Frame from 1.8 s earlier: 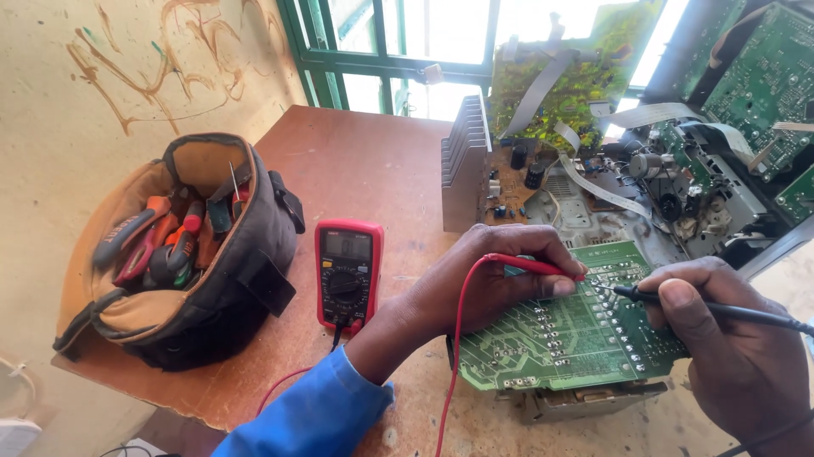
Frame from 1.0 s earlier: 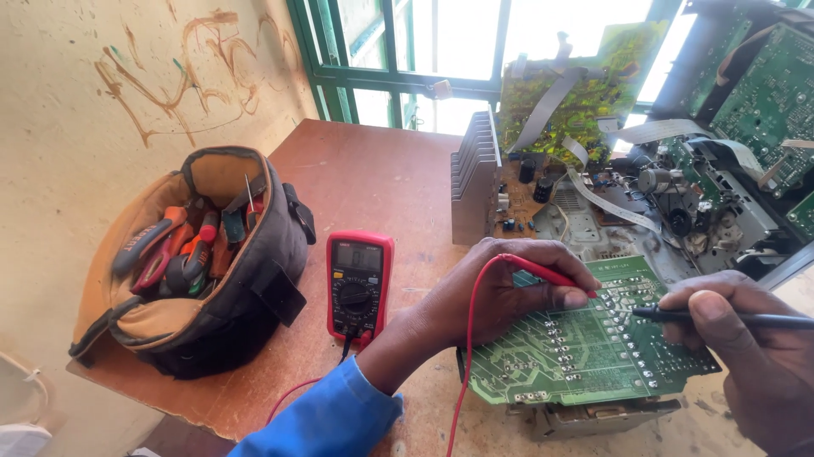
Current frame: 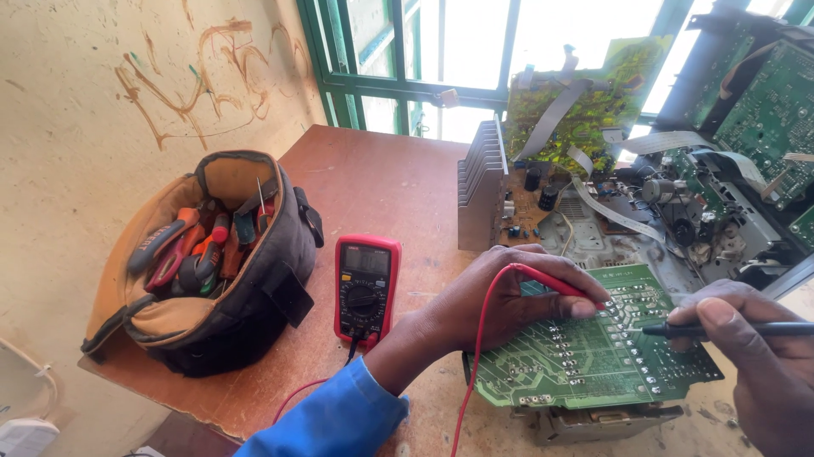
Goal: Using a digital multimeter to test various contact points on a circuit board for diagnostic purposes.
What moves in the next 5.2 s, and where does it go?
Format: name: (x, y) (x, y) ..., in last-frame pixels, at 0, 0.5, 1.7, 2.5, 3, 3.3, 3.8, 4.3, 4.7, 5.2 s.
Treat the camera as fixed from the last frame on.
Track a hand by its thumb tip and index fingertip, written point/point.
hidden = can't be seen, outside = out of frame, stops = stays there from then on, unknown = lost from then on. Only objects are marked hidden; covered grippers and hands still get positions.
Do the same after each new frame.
black multimeter probe: (730, 330) (717, 323) (718, 319) (727, 326) (745, 327) (740, 331) (736, 326) (735, 325) (749, 329) (747, 330)
right hand: (713, 302)/(677, 318) (699, 299)/(672, 315) (692, 295)/(668, 313) (694, 299)/(668, 316) (723, 296)/(686, 313) (704, 303)/(676, 318) (706, 299)/(672, 312) (693, 300)/(666, 315) (729, 299)/(686, 318) (720, 297)/(682, 324)

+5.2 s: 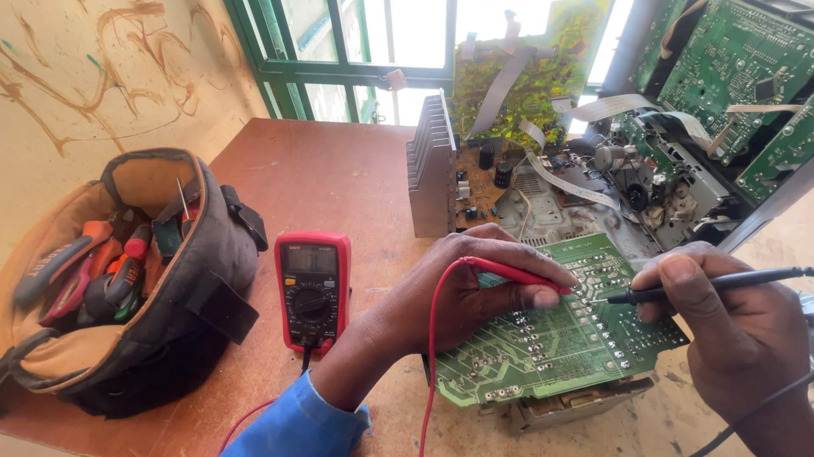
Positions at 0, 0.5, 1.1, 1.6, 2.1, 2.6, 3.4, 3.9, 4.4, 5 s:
red multimeter probe: (515, 274) (515, 273) (514, 274) (514, 274) (515, 278) (518, 282) (515, 281) (525, 298) stops
left hand: (553, 302)/(572, 285) (553, 300)/(571, 283) (551, 301)/(571, 283) (551, 302)/(570, 284) (554, 305)/(576, 284) (554, 310)/(576, 290) (557, 308)/(577, 288) (566, 328)/(589, 303) stops
right hand: (675, 257)/(641, 289) (672, 255)/(639, 289) (667, 257)/(635, 287) (664, 257)/(636, 289) (690, 256)/(645, 290) (678, 254)/(645, 288) (695, 253)/(648, 291) (685, 257)/(648, 294) (677, 254)/(644, 294) (677, 255)/(645, 293)

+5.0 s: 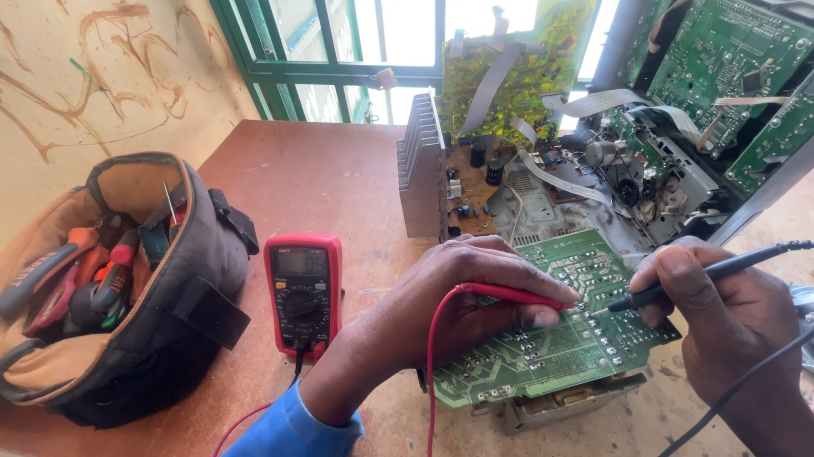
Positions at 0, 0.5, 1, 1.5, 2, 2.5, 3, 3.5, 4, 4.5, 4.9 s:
red multimeter probe: (514, 296) (517, 298) (514, 299) (518, 300) (517, 303) (515, 304) (520, 309) (518, 310) (517, 312) (523, 329) (524, 328)
black multimeter probe: (693, 279) (699, 283) (698, 283) (703, 280) (700, 282) (698, 280) (707, 285) (702, 282) (702, 280) (710, 292) (709, 290)
left hand: (556, 321)/(576, 301) (558, 325)/(579, 304) (555, 322)/(576, 307) (556, 328)/(583, 307) (555, 329)/(580, 312) (555, 331)/(580, 313) (559, 338)/(586, 321) (558, 339)/(584, 321) (555, 343)/(587, 322) (566, 362)/(602, 344) (565, 361)/(599, 340)
right hand: (668, 250)/(637, 288) (677, 255)/(637, 291) (673, 253)/(642, 292) (688, 244)/(651, 295) (678, 249)/(645, 296) (675, 248)/(643, 296) (686, 250)/(652, 299) (676, 248)/(647, 298) (682, 246)/(650, 297) (689, 259)/(656, 312) (682, 254)/(656, 310)

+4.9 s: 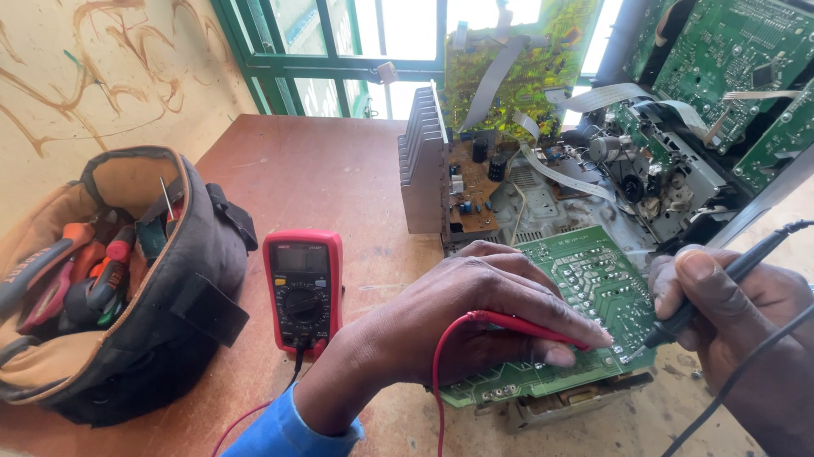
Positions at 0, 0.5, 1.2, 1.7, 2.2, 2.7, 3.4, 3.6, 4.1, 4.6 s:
red multimeter probe: (528, 329) (527, 330) (522, 294) (510, 260) (519, 266) stops
black multimeter probe: (715, 289) (712, 289) (717, 261) (698, 273) (699, 277) (687, 267) stops
left hand: (570, 363)/(605, 341) (569, 362)/(602, 343) (566, 317)/(584, 292) (542, 272)/(555, 253) (543, 283)/(563, 257) (540, 280)/(562, 252) stops
right hand: (688, 253)/(660, 310) (687, 256)/(659, 311) (715, 235)/(668, 253) (659, 248)/(633, 253) (657, 253)/(633, 256) (670, 243)/(640, 251) stops

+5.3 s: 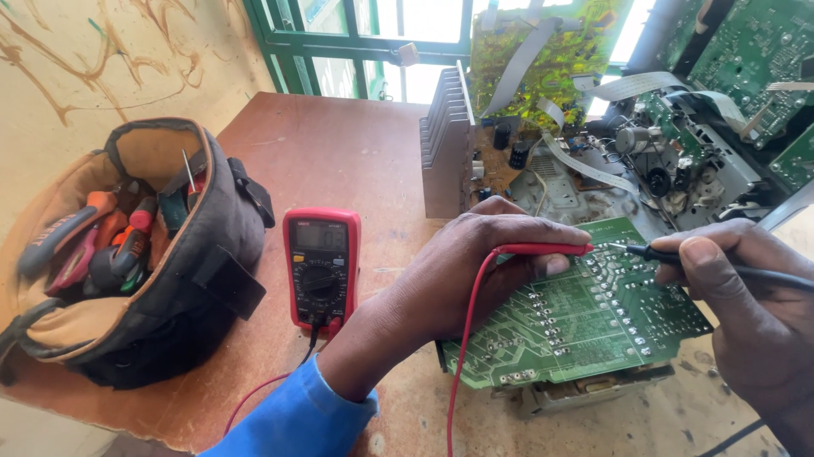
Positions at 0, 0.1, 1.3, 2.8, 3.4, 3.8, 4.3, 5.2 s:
red multimeter probe: (543, 249) (544, 249) (556, 221) (559, 227) (568, 243) (570, 244) (567, 242) (562, 240)
black multimeter probe: (719, 268) (723, 265) (740, 281) (743, 285) stops
left hand: (564, 266)/(588, 243) (563, 267)/(589, 243) (580, 238)/(601, 231) (584, 245)/(606, 232) (592, 268)/(616, 244) (593, 270)/(621, 243) (594, 269)/(620, 248) (590, 264)/(619, 248)
right hand: (699, 239)/(665, 248) (703, 237)/(666, 246) (688, 229)/(673, 258) (710, 232)/(672, 246) (720, 230)/(679, 257) (716, 231)/(682, 257) (711, 234)/(679, 258) (710, 232)/(682, 265)

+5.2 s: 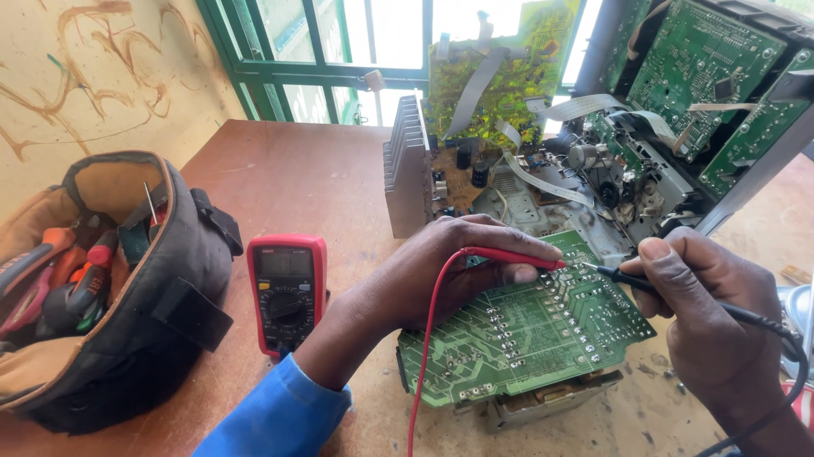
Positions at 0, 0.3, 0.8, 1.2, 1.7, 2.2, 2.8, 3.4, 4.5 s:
red multimeter probe: (511, 256) (512, 257) (511, 257) (512, 258) (513, 258) (514, 258) (526, 271) stops
black multimeter probe: (684, 296) (685, 295) (684, 296) (684, 296) (684, 297) (695, 295) (702, 305) stops
left hand: (536, 279)/(563, 261) (536, 279)/(563, 261) (535, 279)/(562, 262) (536, 279)/(564, 262) (537, 278)/(565, 260) (538, 280)/(562, 261) (548, 294)/(575, 271) stops
right hand: (650, 242)/(630, 273) (648, 243)/(629, 272) (647, 244)/(628, 276) (646, 245)/(627, 275) (642, 246)/(626, 281) (662, 235)/(623, 247) (647, 251)/(615, 278) stops

